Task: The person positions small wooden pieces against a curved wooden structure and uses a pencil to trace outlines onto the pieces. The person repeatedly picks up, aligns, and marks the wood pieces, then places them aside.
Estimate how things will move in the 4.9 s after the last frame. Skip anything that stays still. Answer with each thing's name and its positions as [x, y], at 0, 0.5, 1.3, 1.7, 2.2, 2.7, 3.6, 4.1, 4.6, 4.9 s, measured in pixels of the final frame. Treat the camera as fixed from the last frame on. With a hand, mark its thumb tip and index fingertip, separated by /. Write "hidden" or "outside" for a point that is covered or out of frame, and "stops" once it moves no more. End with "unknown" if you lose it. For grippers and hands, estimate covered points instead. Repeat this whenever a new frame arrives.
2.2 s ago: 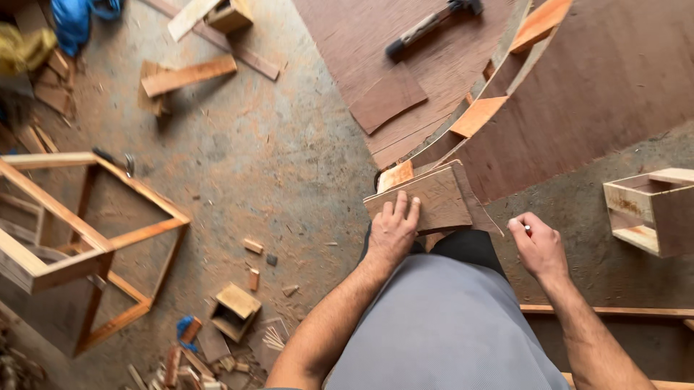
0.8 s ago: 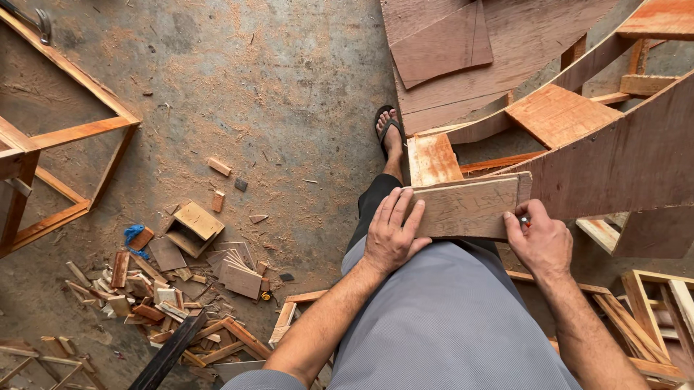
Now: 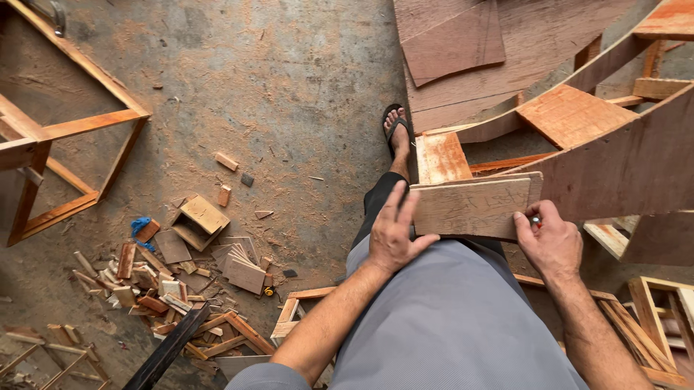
light brown plywood template: [468, 209] [470, 209] [467, 209] [468, 208] [469, 207] [476, 207] [489, 213] stops
orange pencil: [535, 220] [536, 217] [534, 221] [535, 220] [533, 216] [527, 213] [647, 282] [615, 268] [586, 237] [578, 228]
left hand: [436, 239]/[413, 194] [419, 220]/[409, 199] [422, 224]/[409, 199] [424, 223]/[409, 200] [428, 226]/[410, 199] [459, 247]/[462, 215] [487, 251]/[500, 215] stops
right hand: [517, 217]/[530, 216] [517, 213]/[530, 213] [517, 217]/[529, 217] [519, 217]/[530, 216] [516, 214]/[528, 215] [516, 213]/[531, 213] outside/[659, 254] [641, 275]/[605, 266] [601, 247]/[578, 229] [593, 239]/[568, 220]

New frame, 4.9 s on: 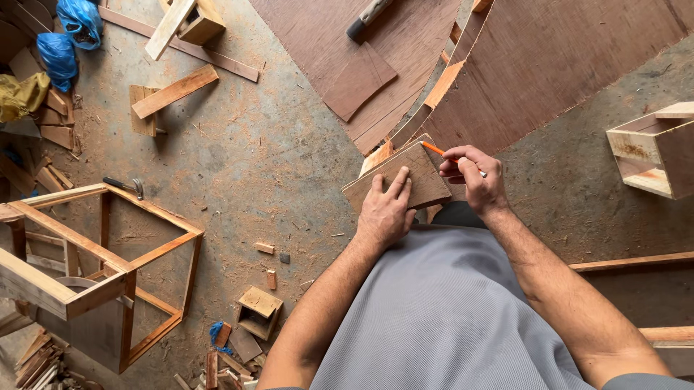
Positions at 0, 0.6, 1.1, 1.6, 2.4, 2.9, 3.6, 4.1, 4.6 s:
orange pencil: [452, 158] [469, 208] [459, 152] [464, 172] [470, 194] [471, 193] [478, 187] [457, 184] [449, 184]
right hand: [466, 161]/[445, 157] [485, 192]/[479, 208] [471, 154]/[452, 159] [478, 172]/[462, 179] [481, 198]/[465, 202] [481, 195]/[464, 201] [488, 184]/[472, 189] [467, 186]/[453, 191] [454, 189]/[449, 191]

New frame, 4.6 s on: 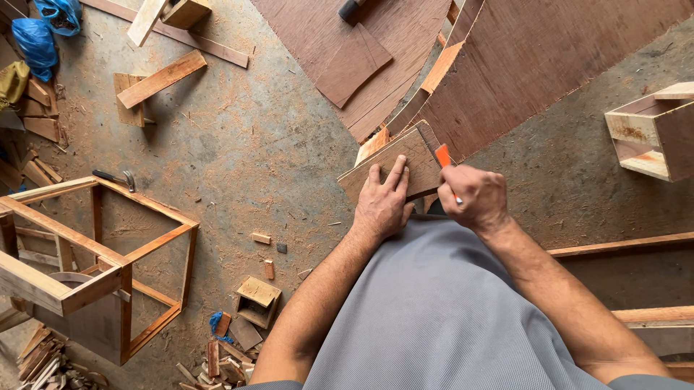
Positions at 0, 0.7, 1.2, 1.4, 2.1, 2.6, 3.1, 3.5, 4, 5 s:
light brown plywood template: [393, 169] [395, 168] [394, 169] [395, 169] [397, 168] [396, 168] [301, 204] [317, 199] [404, 170] [397, 176]
orange pencil: [449, 172] [478, 194] [470, 200] [466, 201] [531, 189] [541, 193] [557, 194] [549, 204] [526, 266] [524, 284]
left hand: [409, 209]/[404, 170] [408, 208]/[404, 169] [408, 209]/[404, 170] [408, 209]/[404, 170] [404, 202]/[403, 167] [402, 203]/[402, 162] [326, 215]/[279, 194] [335, 222]/[289, 193] [404, 210]/[393, 159] [339, 248]/[342, 247]
right hand: [454, 178]/[449, 180] [486, 198]/[473, 202] [480, 204]/[467, 209] [472, 205]/[465, 210] [534, 192]/[521, 194] [544, 195]/[530, 196] [563, 187]/[548, 197] [553, 203]/[537, 199] [531, 264]/[517, 260] [519, 267]/[512, 268]

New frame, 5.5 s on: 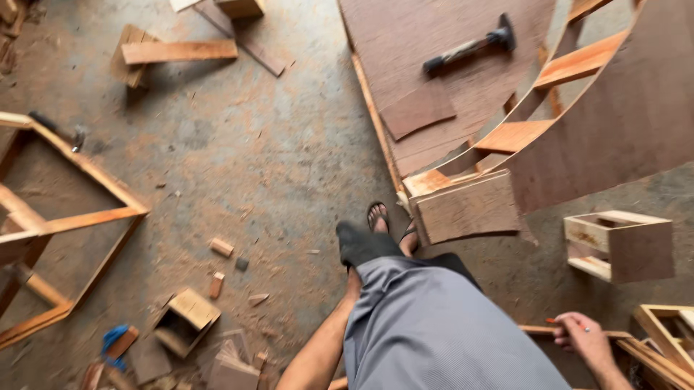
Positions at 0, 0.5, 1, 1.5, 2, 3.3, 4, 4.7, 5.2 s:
orange pencil: [566, 324] [486, 309] [398, 280] [384, 241] [371, 202] [294, 94] outside outside outside
left hand: [377, 264]/[378, 265] [299, 244]/[301, 246] [248, 210]/[254, 213] [236, 163]/[241, 168] [234, 88]/[239, 95] unknown
right hand: [557, 308]/[548, 312] [478, 296]/[469, 299] [393, 270]/[390, 275] [372, 215]/[369, 223] [370, 191]/[363, 194] [310, 91]/[309, 91] outside outside outside

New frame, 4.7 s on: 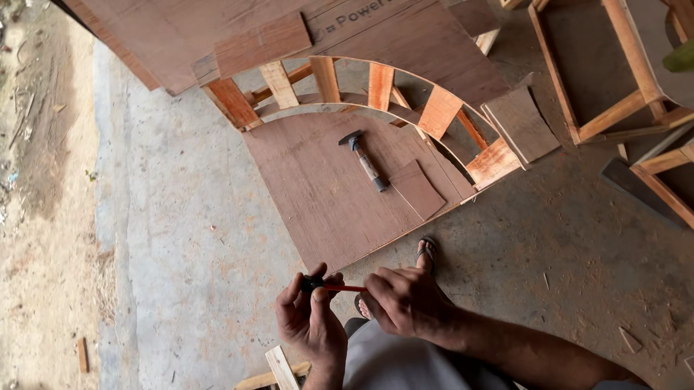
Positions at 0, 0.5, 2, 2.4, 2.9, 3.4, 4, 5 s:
orange pencil: [358, 289] [388, 355] hidden [378, 331] [365, 330] [362, 326] [408, 306] [556, 182]
small black pencil sharpener: [311, 285] [361, 351] hidden [350, 338] [326, 335] [329, 327] [300, 314] hidden
left hand: [315, 291]/[301, 276] [350, 356]/[342, 332] outside/[357, 386] [352, 358]/[331, 340] [334, 346]/[311, 335] [335, 345]/[313, 331] [313, 318]/[304, 294] [522, 156]/[528, 173]
right hand: [365, 296]/[374, 288] [391, 334]/[419, 356] [399, 377]/outside [380, 343]/[390, 345] [360, 339]/[373, 335] [362, 348]/[380, 346] [420, 306]/[444, 318] [576, 171]/[546, 168]

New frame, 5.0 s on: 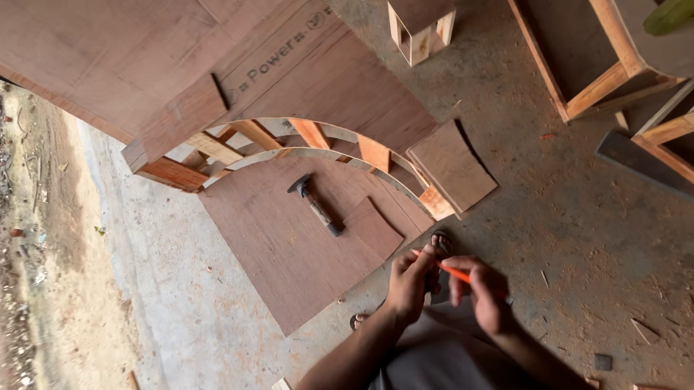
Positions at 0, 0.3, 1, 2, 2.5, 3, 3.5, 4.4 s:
light brown plywood template: [453, 166] [452, 158] [429, 183] [364, 302] [361, 290] [407, 252] [470, 265] [393, 228]
reddish-brown curved plywood piece: [374, 229] [374, 229] [374, 229] [374, 229] [374, 229] [374, 229] [364, 220] [306, 284]
orange pencil: [458, 274] [499, 151] [469, 163] [490, 175] [461, 214] [433, 247] [505, 281] [409, 237]
left hand: [422, 243]/[434, 258] [444, 193]/[431, 193] [410, 195]/[411, 202] [356, 301]/[358, 313] [352, 291]/[355, 298] [377, 252]/[384, 260] [391, 214]/[354, 233] [283, 318]/[316, 268]
right hand: [472, 266]/[448, 255] [491, 158]/[488, 150] [470, 167]/[466, 166] [488, 169]/[477, 176] [456, 211]/[447, 215] [414, 251]/[419, 258] [479, 276]/[482, 272] [398, 237]/[406, 228]

